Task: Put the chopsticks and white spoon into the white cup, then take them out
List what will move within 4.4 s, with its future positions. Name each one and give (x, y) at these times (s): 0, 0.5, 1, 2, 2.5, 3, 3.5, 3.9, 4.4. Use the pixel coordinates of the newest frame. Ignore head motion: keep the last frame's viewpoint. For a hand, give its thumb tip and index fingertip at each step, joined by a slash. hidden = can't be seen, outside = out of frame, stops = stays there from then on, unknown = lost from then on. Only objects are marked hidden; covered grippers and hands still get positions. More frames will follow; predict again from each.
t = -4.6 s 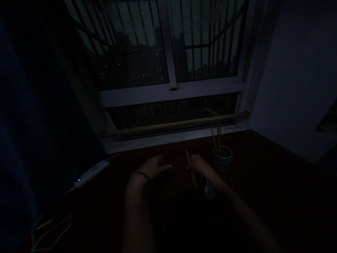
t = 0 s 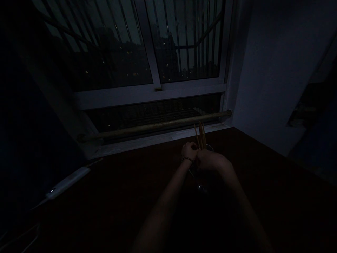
metal spoon: (202, 188) (197, 184) (192, 180) hidden hidden hidden hidden hidden hidden
left hand: (199, 149)/(196, 148) (185, 157)/(184, 157) (175, 179)/(176, 179) stops

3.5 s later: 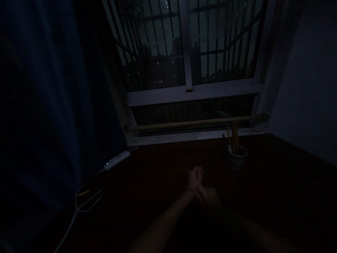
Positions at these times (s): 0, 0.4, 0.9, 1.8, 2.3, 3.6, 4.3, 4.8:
left hand: (201, 167)/(203, 174) (207, 172)/(210, 172) (215, 180)/(218, 189) (212, 176)/(218, 188) stops
right hand: (197, 192)/(196, 194) (201, 182)/(205, 198) (202, 181)/(203, 187) (200, 179)/(199, 187) stops

